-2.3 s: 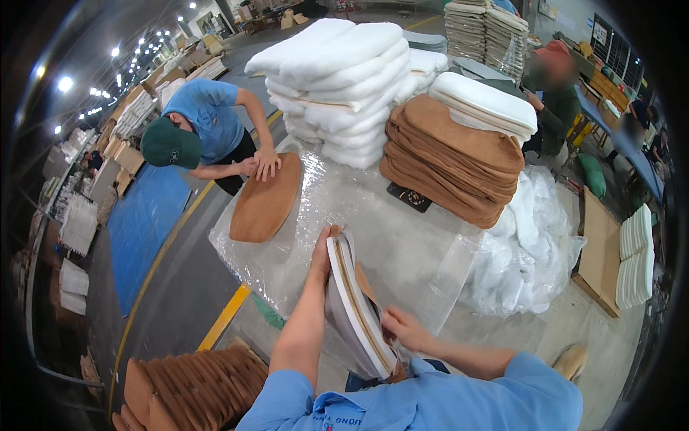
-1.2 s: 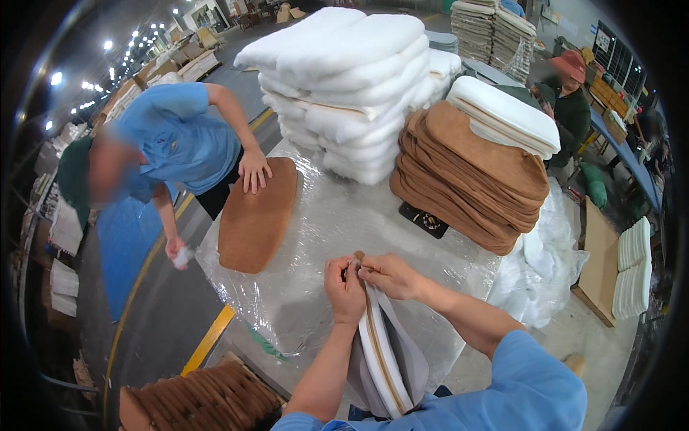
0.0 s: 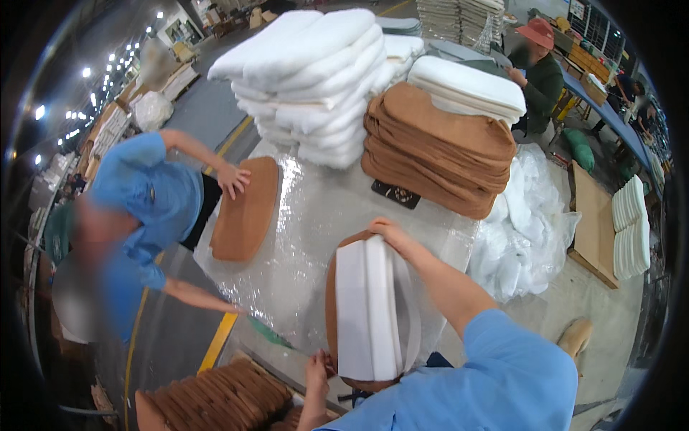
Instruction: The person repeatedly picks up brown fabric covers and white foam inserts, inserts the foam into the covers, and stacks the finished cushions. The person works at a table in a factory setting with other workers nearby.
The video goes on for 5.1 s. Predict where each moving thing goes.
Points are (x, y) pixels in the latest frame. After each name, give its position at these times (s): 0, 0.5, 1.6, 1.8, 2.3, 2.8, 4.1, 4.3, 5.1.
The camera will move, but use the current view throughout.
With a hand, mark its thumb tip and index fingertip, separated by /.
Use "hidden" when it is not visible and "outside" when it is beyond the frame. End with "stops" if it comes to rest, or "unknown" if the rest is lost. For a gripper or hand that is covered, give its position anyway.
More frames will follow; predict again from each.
brown cushion with foam insert: (368, 309) (362, 319) (395, 362) (397, 362) (398, 357) (390, 345) outside outside outside
left hand: (320, 346)/(326, 351) (270, 354)/(283, 352) (382, 366)/(376, 351) (395, 353)/(387, 338) (399, 344)/(388, 329) (346, 363)/(335, 354) outside outside outside
right hand: (367, 228)/(363, 228) (422, 235)/(409, 247) (395, 324)/(395, 312) (393, 322)/(394, 313) (386, 310)/(391, 302) (419, 302)/(412, 293) outside outside outside

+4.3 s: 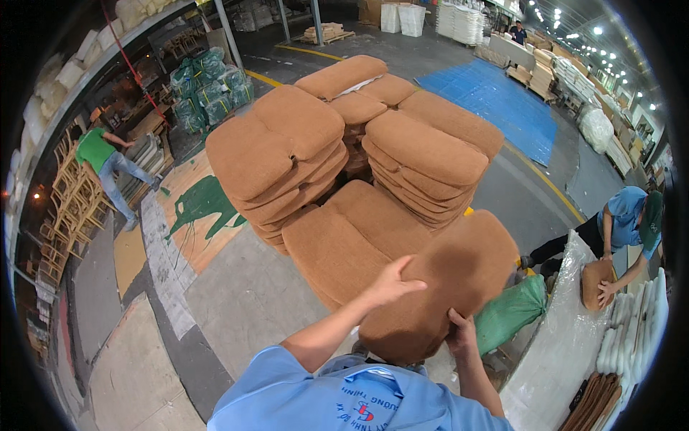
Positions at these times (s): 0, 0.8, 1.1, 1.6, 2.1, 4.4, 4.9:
brown cushion with foam insert: (441, 286) (372, 261) (377, 261) (347, 220) (343, 214) hidden hidden
left hand: (425, 284)/(423, 257) (346, 273)/(333, 242) (353, 267)/(340, 238) (311, 244)/(307, 247) (299, 233)/(296, 231) unknown
right hand: (451, 311)/(453, 295) (395, 270)/(390, 264) (395, 271)/(396, 265) (371, 245)/(379, 247) (436, 337)/(434, 336) unknown

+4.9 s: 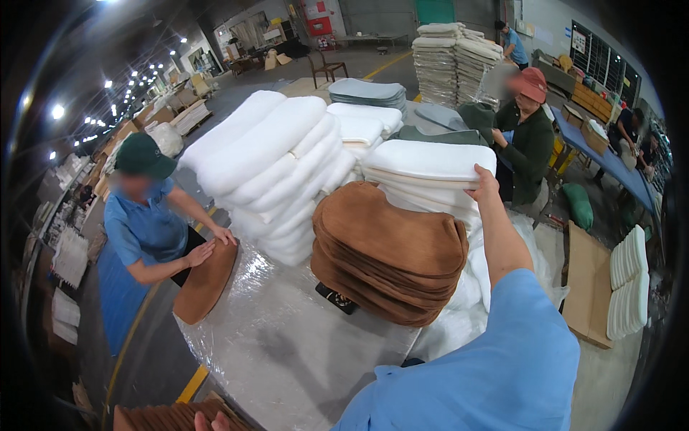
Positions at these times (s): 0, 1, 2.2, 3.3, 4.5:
white foam insert: (428, 159) (310, 419) (322, 416) (298, 425) (310, 425)
left hand: (217, 424)/(203, 415) outside outside outside/(272, 419) outside/(285, 424)
right hand: (472, 161)/(477, 171) (380, 410)/(377, 401) (386, 366)/(385, 376) (356, 384)/(354, 384) (354, 233)/(361, 227)

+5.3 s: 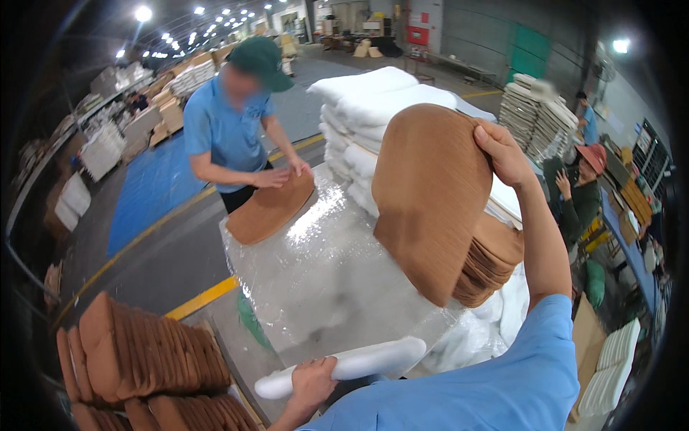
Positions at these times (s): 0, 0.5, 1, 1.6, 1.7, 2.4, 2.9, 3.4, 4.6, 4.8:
brown fabric cover: (431, 199) (337, 249) (329, 272) (311, 293) (307, 291) (293, 300) (302, 311) (273, 312) (293, 329) (309, 328)
left hand: (336, 381)/(333, 364) (344, 315)/(341, 294) (300, 293)/(311, 284) (303, 302)/(304, 295) (306, 300)/(307, 293) (274, 312)/(269, 307) (268, 320)/(265, 314) (269, 301)/(266, 301) (284, 319)/(273, 308) (296, 330)/(288, 320)
right hand: (474, 126)/(456, 131) (403, 176)/(375, 182) (370, 230)/(365, 223) (343, 258)/(337, 247) (334, 265)/(326, 249) (332, 259)/(327, 249) (341, 258)/(336, 254) (313, 300)/(297, 269) (271, 293)/(278, 297) (274, 291)/(281, 294)

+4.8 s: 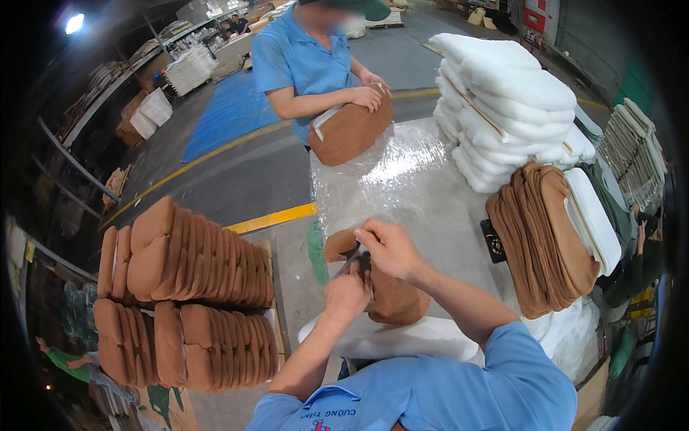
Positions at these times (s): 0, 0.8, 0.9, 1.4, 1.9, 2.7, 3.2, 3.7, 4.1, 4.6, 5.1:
brown fabric cover: (382, 282) (348, 214) (352, 231) (378, 253) (402, 326) (374, 331) (369, 335) (354, 326) (357, 322) (370, 318) (371, 314)
left hand: (363, 278)/(357, 266) (326, 234)/(334, 198) (334, 243)/(344, 211) (282, 287)/(330, 252) (331, 323)/(352, 303) (321, 322)/(332, 332) (321, 354)/(341, 343) (312, 344)/(323, 340) (311, 336)/(323, 335) (328, 330)/(315, 317) (330, 336)/(328, 317)
right hand: (358, 233)/(363, 239) (396, 262)/(391, 245) (416, 226)/(415, 194) (428, 257)/(418, 252) (490, 334)/(483, 341) (332, 350)/(332, 352) (325, 345)/(329, 346) (315, 335)/(318, 340) (319, 317)/(321, 324) (330, 297)/(332, 302) (459, 340)/(451, 306)

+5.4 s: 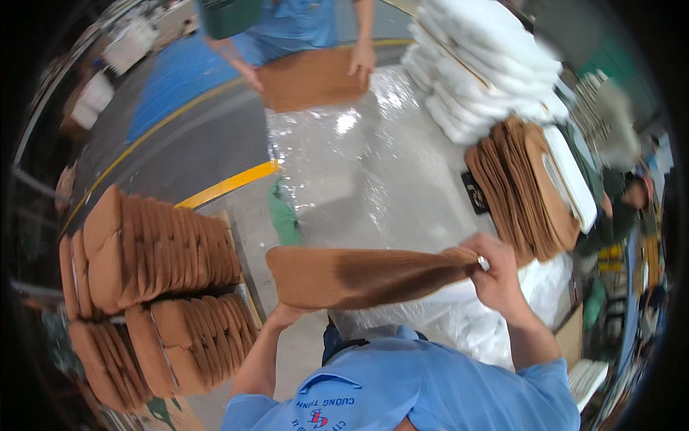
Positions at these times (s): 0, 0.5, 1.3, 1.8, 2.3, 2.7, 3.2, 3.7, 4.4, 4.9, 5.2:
brown fabric cover: (366, 277) (367, 254) (384, 260) (362, 292) (393, 332) (387, 338) (383, 344) (380, 339) (373, 339) (379, 322) (372, 328)
left hand: (316, 304)/(315, 291) (321, 294)/(323, 288) (315, 292)/(322, 282) (309, 282)/(315, 272) (336, 216)/(348, 210) (422, 312)/(440, 314) (418, 310)/(428, 313) (422, 322)/(427, 320) (429, 321)/(435, 320) (431, 325)/(414, 322) (402, 342)/(398, 332)
right hand: (463, 264)/(459, 253) (466, 251)/(468, 247) (466, 263)/(468, 259) (458, 316)/(455, 304) (434, 361)/(435, 353) (422, 373)/(423, 371) (413, 384)/(410, 382) (429, 337)/(422, 323) (379, 345)/(370, 334) (412, 330)/(417, 321) (407, 340)/(422, 326)

